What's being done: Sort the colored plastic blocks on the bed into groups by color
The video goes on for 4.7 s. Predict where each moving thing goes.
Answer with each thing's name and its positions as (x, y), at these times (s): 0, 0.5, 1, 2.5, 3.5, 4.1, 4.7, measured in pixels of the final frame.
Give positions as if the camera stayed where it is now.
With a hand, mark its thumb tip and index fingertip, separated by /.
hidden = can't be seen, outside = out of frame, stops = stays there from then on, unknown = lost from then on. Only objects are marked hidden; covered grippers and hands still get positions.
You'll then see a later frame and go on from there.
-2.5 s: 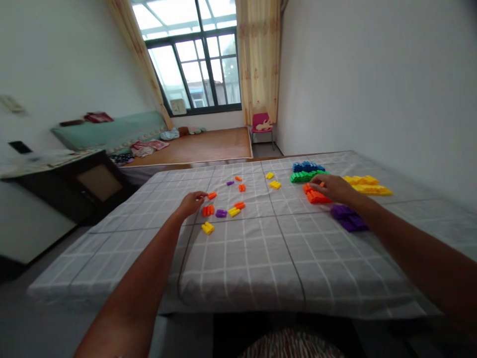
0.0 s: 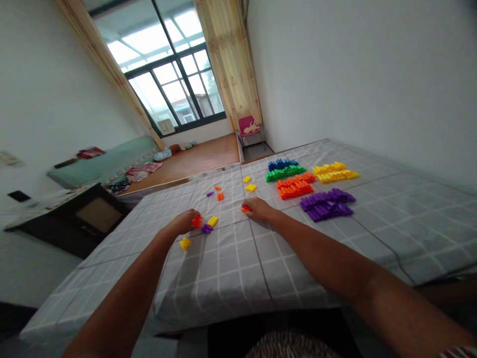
orange block: (198, 219) (237, 194) (270, 189) hidden hidden hidden hidden
orange block: (196, 224) (188, 221) (188, 221) (188, 221) (179, 228) (186, 213) (280, 185)
orange block: (245, 210) (282, 165) (313, 178) hidden hidden hidden hidden
orange block: (221, 197) (221, 197) (221, 197) (221, 197) hidden (267, 186) hidden
left hand: (196, 226)/(202, 220) (237, 201)/(240, 186) (274, 195)/(276, 185) (266, 177)/(264, 171) (184, 233)/(192, 223) (192, 219)/(193, 209) (283, 190)/(283, 179)
right hand: (247, 213)/(243, 209) (281, 174)/(277, 170) (308, 183)/(313, 185) (324, 155)/(321, 156) unknown

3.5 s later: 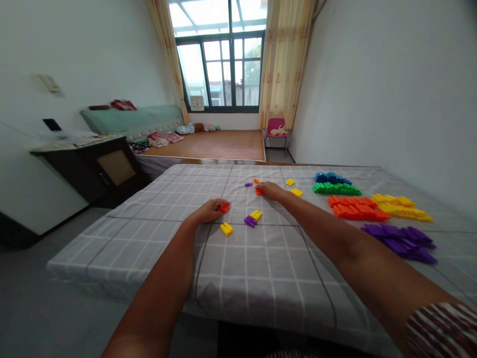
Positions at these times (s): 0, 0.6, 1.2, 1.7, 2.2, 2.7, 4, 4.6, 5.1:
orange block: (224, 208) (236, 195) (353, 199) hidden hidden hidden hidden hidden hidden
yellow block: (297, 192) (297, 192) (297, 192) (297, 192) (297, 192) (294, 195) (422, 193) (415, 199) (413, 197)
yellow block: (290, 183) (290, 183) (290, 183) (290, 183) (290, 183) (290, 183) (308, 178) (390, 195) (392, 194)
left hand: (223, 214)/(230, 206) (235, 203)/(234, 193) (346, 206)/(347, 194) (341, 208)/(339, 196) (255, 199)/(257, 196) (257, 202)/(260, 200) (316, 183)/(311, 176) (398, 201)/(392, 193) (401, 201)/(393, 193)

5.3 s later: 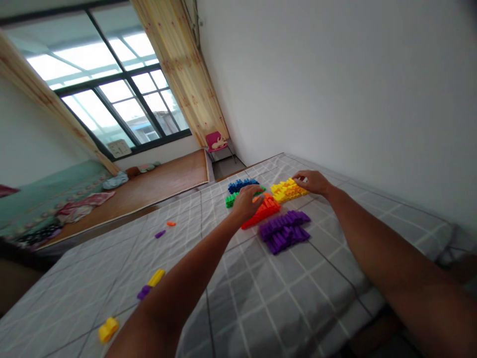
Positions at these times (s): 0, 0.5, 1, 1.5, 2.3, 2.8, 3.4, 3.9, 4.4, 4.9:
yellow block: (157, 277) (157, 277) (165, 278) (179, 266) (293, 177) (292, 182) (290, 183) hidden hidden hidden
yellow block: (109, 329) (109, 329) (109, 329) (115, 329) (256, 199) (280, 186) (277, 188) hidden hidden hidden
purple block: (145, 292) (145, 292) (145, 292) (145, 292) (145, 292) (145, 292) (145, 292) (145, 292) (157, 279) (200, 251)
left hand: (262, 198)/(262, 192) (134, 286)/(141, 280) (129, 312)/(136, 288) (126, 331)/(136, 308) (258, 204)/(255, 197) (283, 192)/(279, 186) (281, 193)/(277, 187) (158, 256)/(166, 251) (157, 287)/(165, 273) (178, 253)/(183, 244)
right hand: (295, 182)/(293, 181) (239, 197)/(238, 196) (165, 289)/(159, 280) (185, 269)/(174, 266) (294, 179)/(289, 174) (292, 185)/(286, 181) (290, 187)/(284, 184) (280, 178)/(274, 175) (180, 277)/(171, 270) (203, 257)/(199, 246)

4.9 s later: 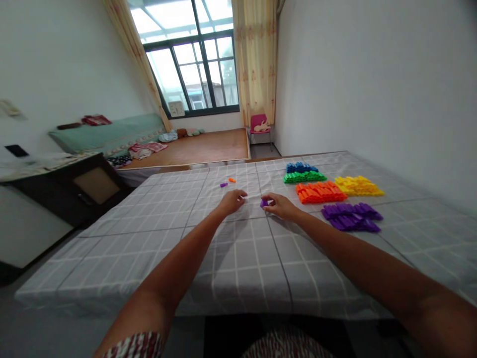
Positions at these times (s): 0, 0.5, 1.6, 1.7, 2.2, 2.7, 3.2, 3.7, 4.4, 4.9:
small orange block: (232, 180) (232, 180) (232, 180) (232, 180) (232, 180) (232, 180) (232, 180) (237, 179) (311, 185) hidden
purple block: (265, 203) (266, 203) (299, 185) (330, 183) (370, 207) hidden hidden hidden hidden hidden
small purple block: (224, 185) (224, 183) (271, 192) (290, 196) hidden hidden hidden hidden hidden hidden
left hand: (241, 200)/(244, 195) (226, 185)/(227, 183) (276, 199)/(275, 191) (295, 206)/(295, 196) (359, 225)/(351, 209) (359, 222)/(353, 205) (239, 184)/(239, 185) (233, 183)/(238, 179) (317, 190)/(314, 183) (303, 183)/(300, 181)
right hand: (264, 208)/(261, 200) (266, 210)/(264, 202) (304, 195)/(294, 182) (331, 192)/(321, 181) (371, 215)/(361, 205) (374, 216)/(362, 206) (340, 198)/(331, 196) (275, 227)/(269, 229) (271, 227)/(263, 226) (272, 225)/(264, 225)

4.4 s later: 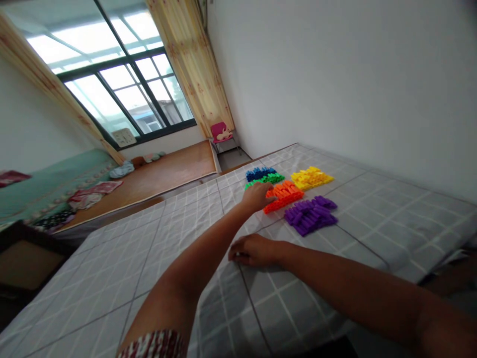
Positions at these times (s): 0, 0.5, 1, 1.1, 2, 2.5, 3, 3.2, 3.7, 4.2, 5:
pile of yellow blocks: (311, 178) (311, 178) (311, 178) (311, 178) (305, 180) (274, 193) (265, 206) stops
pile of purple blocks: (311, 215) (311, 215) (311, 215) (311, 215) (308, 226) (259, 241) (211, 254) (211, 254) (211, 254) (211, 254) (169, 264)
pile of orange blocks: (283, 196) (283, 196) (283, 196) (283, 196) (283, 196) (255, 202) (235, 209) (245, 212) (244, 217) (232, 211) (185, 226)
pile of green blocks: (268, 180) (268, 180) (268, 180) (268, 180) (268, 180) (268, 180) (268, 180) (268, 180) (268, 180) (251, 195) (219, 224)
pile of blue blocks: (260, 173) (260, 173) (260, 173) (260, 173) (260, 173) (260, 173) (260, 173) (260, 173) (260, 173) (242, 186) (199, 218)
left hand: (276, 198)/(272, 190) (260, 196)/(258, 193) (243, 219)/(245, 217) (252, 220)/(254, 217) (341, 219)/(337, 210) (268, 225)/(265, 222) (220, 222)/(219, 222) (238, 210)/(238, 209) (250, 209)/(250, 206) (313, 245)/(318, 231) (209, 253)/(217, 243)
right hand: (237, 261)/(229, 262) (239, 258)/(230, 260) (308, 151)/(302, 158) (321, 154)/(315, 163) (302, 164)/(300, 170) (274, 189)/(269, 191) (303, 193)/(292, 176) (314, 198)/(300, 181) (283, 175)/(277, 178) unknown

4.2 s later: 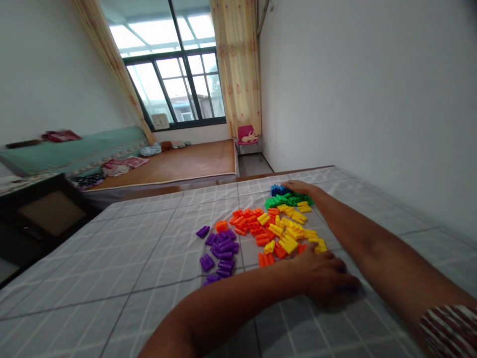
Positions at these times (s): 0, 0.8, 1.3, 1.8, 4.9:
pile of purple blocks: (220, 254) (188, 258) (142, 294) (129, 269) (129, 269)
pile of orange blocks: (252, 225) (204, 225) (172, 230) (138, 236) (138, 236)
pile of green blocks: (276, 217) (234, 238) (228, 231) stops
pile of blue blocks: (266, 200) (217, 221) (190, 225) (160, 229) (160, 229)
left hand: (352, 305)/(359, 287) (219, 266)/(230, 257) (141, 265)/(154, 250) (166, 284)/(176, 265) (182, 266)/(194, 245)

